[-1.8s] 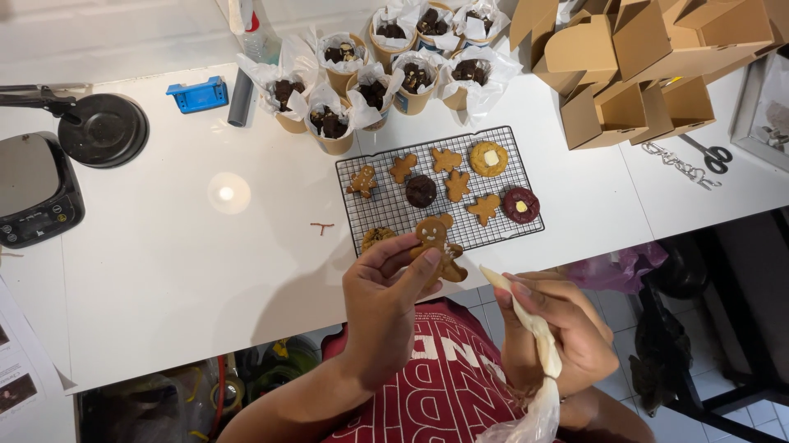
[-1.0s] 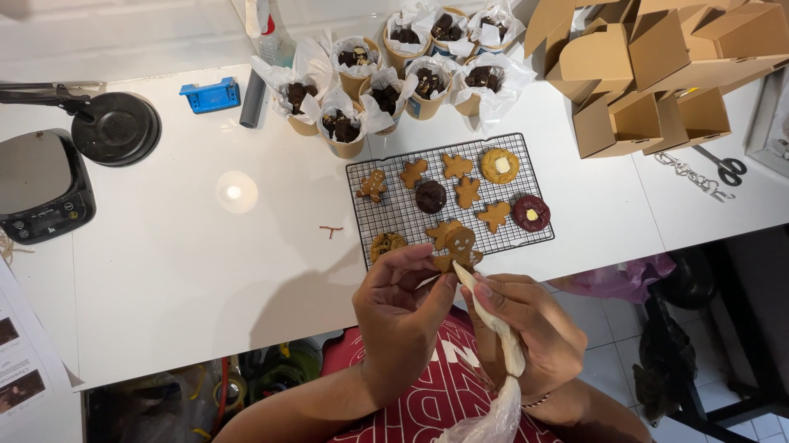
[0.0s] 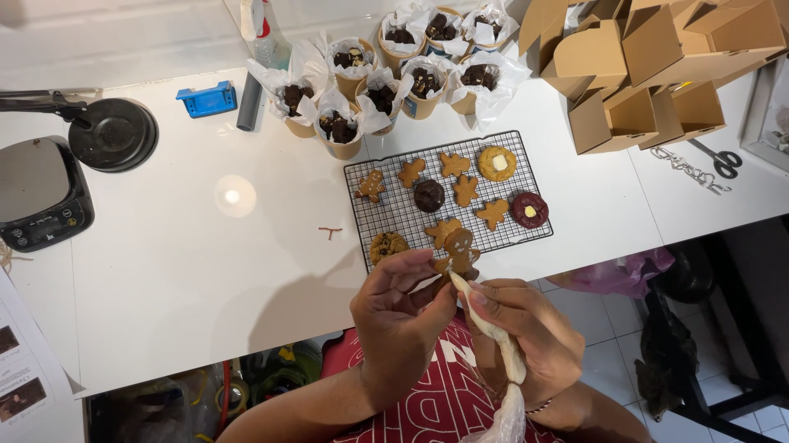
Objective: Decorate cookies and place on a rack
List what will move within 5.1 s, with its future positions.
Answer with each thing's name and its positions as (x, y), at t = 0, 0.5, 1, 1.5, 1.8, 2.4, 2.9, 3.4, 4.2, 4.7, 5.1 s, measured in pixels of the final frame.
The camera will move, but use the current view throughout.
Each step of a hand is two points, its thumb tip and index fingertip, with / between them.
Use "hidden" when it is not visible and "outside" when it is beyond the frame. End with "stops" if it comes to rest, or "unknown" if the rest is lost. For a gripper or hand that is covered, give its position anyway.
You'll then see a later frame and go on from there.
white icing piping bag: (505, 345) (536, 341) (526, 350) (534, 351) (544, 353) (557, 353) (499, 355) (490, 353) (497, 364) (538, 343) (516, 344)
gingerbread man cookie: (457, 256) (445, 254) (446, 256) (448, 258) (450, 261) (448, 265) (444, 259) (444, 260) (442, 262) (450, 266) (449, 263)
left hand: (457, 288)/(434, 257) (442, 278)/(422, 249) (440, 278)/(419, 249) (439, 281)/(420, 253) (441, 284)/(421, 255) (446, 276)/(423, 241) (447, 270)/(413, 242) (446, 271)/(411, 246) (442, 274)/(407, 245) (454, 282)/(415, 251) (455, 285)/(413, 253)
right hand: (464, 313)/(469, 295) (485, 290)/(499, 295) (472, 317)/(478, 303) (481, 318)/(488, 306) (488, 311)/(494, 303) (504, 300)/(518, 306) (456, 315)/(462, 308) (446, 308)/(452, 305) (456, 317)/(461, 316) (475, 296)/(493, 294) (452, 299)/(472, 294)

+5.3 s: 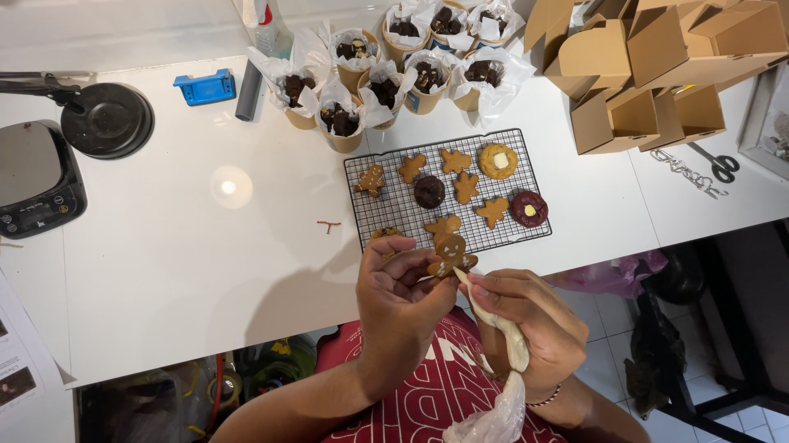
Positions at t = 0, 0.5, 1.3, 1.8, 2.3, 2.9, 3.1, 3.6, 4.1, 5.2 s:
white icing piping bag: (515, 342) (514, 343) (516, 349) (516, 350) (582, 340) (684, 315) (698, 317) (683, 294) (668, 257) (780, 227)
gingerbread man cookie: (451, 261) (449, 261) (451, 259) (450, 261) (402, 247) (396, 202) (396, 202) (393, 208) stops
left hand: (456, 282)/(416, 249) (454, 282)/(414, 249) (447, 281)/(413, 250) (447, 284)/(414, 254) (404, 262)/(374, 236) (395, 202)/(381, 184) (406, 196)/(385, 186) (385, 209)/(377, 177) (426, 218)/(422, 212) (438, 201)/(439, 206)
right hand: (458, 297)/(471, 291) (460, 294)/(470, 292) (458, 306)/(471, 299) (462, 309)/(473, 302) (519, 302)/(540, 291) (619, 256)/(640, 274) (639, 260)/(660, 280) (673, 281)/(664, 257) (639, 252)/(647, 241) (754, 220)/(748, 223)

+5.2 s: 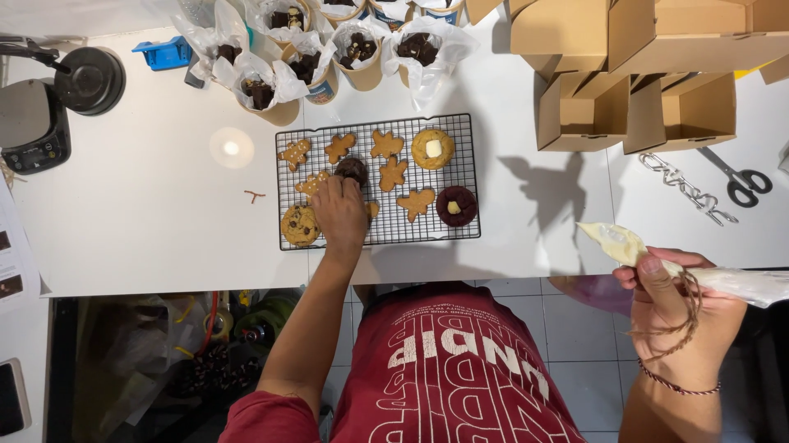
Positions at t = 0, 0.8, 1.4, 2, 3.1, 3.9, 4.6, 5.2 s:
white icing piping bag: (678, 268) (678, 243) (683, 240) (591, 228) (557, 240) (523, 323) (540, 283) (421, 310)
gingerbread man cookie: (371, 209) (371, 209) (371, 209) (371, 209) (371, 209) (371, 209) (358, 212) (336, 222)
left hand: (348, 181)/(350, 186) (351, 185)/(356, 189) (353, 186)/(345, 195) (374, 259)/(375, 253) (344, 308)/(346, 307) (367, 225)/(356, 208) (361, 223)/(351, 214) (338, 245)/(337, 220)
right hand: (646, 253)/(647, 256) (650, 232)/(653, 235) (654, 228)/(657, 230) (569, 218)/(569, 223) (515, 208)/(530, 199) (486, 274)/(501, 265) (489, 234)/(503, 211) (382, 283)/(386, 259)

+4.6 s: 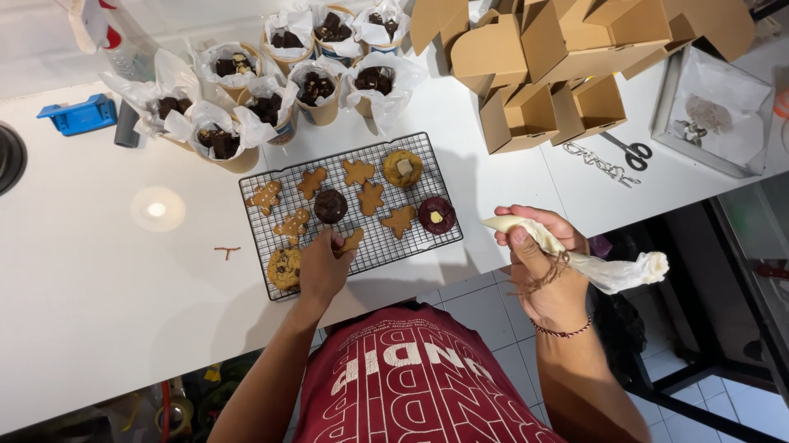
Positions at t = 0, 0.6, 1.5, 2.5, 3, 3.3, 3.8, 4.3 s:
white icing piping bag: (567, 256) (489, 305) (467, 352) (449, 354) (446, 357) (460, 352) stops
gingerbread man cookie: (349, 242) (388, 245) (380, 291) (381, 291) (378, 294) stops
left hand: (355, 252)/(343, 246) (402, 265)/(386, 244) (384, 299)/(369, 284) (383, 299)/(368, 288) (384, 302)/(366, 287) (379, 311)/(366, 293) (386, 308)/(365, 297) (386, 305)/(369, 292)
right hand: (514, 226)/(515, 206) (437, 293)/(443, 268) (454, 342)/(444, 311) (426, 348)/(422, 319) (413, 350)/(412, 319) (433, 344)/(430, 314) (429, 348)/(429, 321) (441, 352)/(432, 319)

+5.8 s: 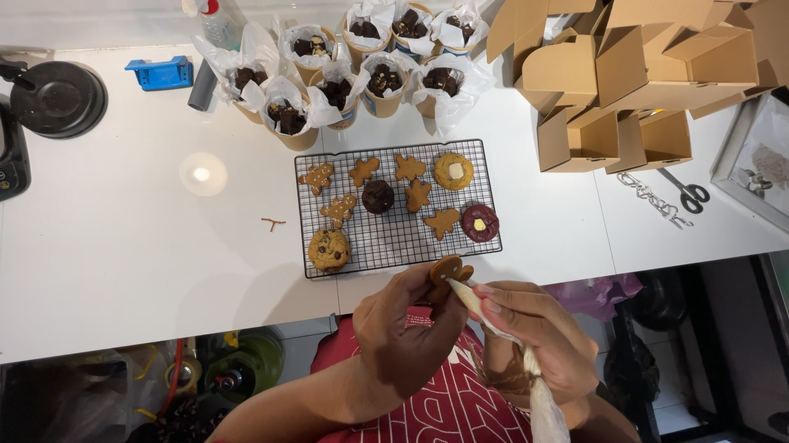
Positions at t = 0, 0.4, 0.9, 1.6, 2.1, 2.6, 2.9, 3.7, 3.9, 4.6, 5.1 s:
white icing piping bag: (524, 351) (527, 349) (531, 348) (557, 333) (543, 349) (541, 352) (543, 355) (559, 357) (551, 360) (548, 361) (559, 364)
gingerbread man cookie: (446, 277) (446, 275) (448, 278) (448, 266) (454, 275) (451, 279) (452, 279) (453, 268) (458, 261) (459, 266) (462, 270)
left hand: (464, 285)/(448, 264) (461, 285)/(444, 263) (461, 288)/(448, 267) (460, 285)/(441, 246) (469, 293)/(448, 255) (466, 296)/(446, 259) (466, 297)/(445, 260) (460, 288)/(447, 242) (458, 280)/(446, 246) (455, 283)/(446, 252) (457, 285)/(450, 254)
right hand: (476, 322)/(485, 295) (474, 322)/(487, 298) (492, 326)/(500, 299) (485, 300)/(509, 277) (488, 312)/(501, 292) (481, 319)/(495, 297) (485, 323)/(498, 301) (497, 332)/(509, 304) (481, 327)/(492, 313) (478, 328)/(487, 312) (498, 323)/(497, 314)

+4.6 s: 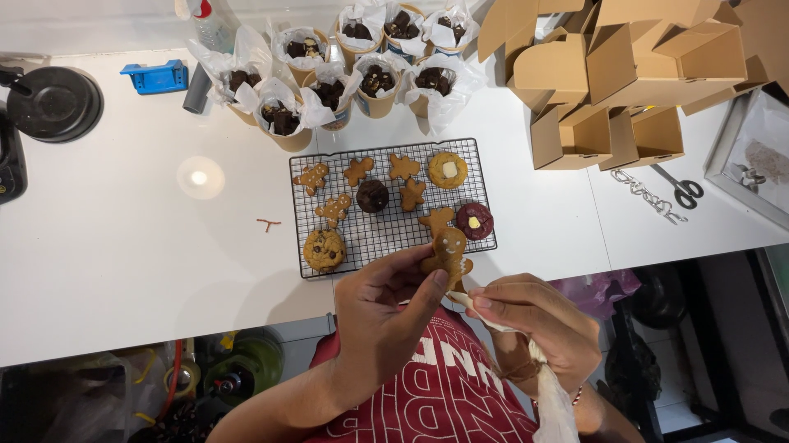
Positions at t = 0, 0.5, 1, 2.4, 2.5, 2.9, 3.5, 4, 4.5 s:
white icing piping bag: (535, 349) (546, 352) (551, 353) (534, 362) (533, 360) (535, 360) (532, 340) (529, 339) (528, 347)
gingerbread man cookie: (448, 258) (451, 262) (452, 264) (461, 264) (461, 263) (458, 261) (471, 268) stops
left hand: (444, 276)/(435, 245) (446, 277)/(439, 247) (446, 278)/(441, 250) (449, 277)/(451, 260) (449, 275)/(452, 261) (444, 272)/(448, 256) (459, 286)/(462, 266) (457, 284)/(458, 264) (456, 283)/(457, 262)
right hand: (466, 319)/(475, 302) (486, 313)/(485, 304) (488, 305)/(492, 300) (490, 324)/(477, 312) (478, 324)/(479, 307) (476, 316)/(480, 306) (476, 291)/(484, 281) (475, 289)/(483, 282) (479, 302)/(484, 293)

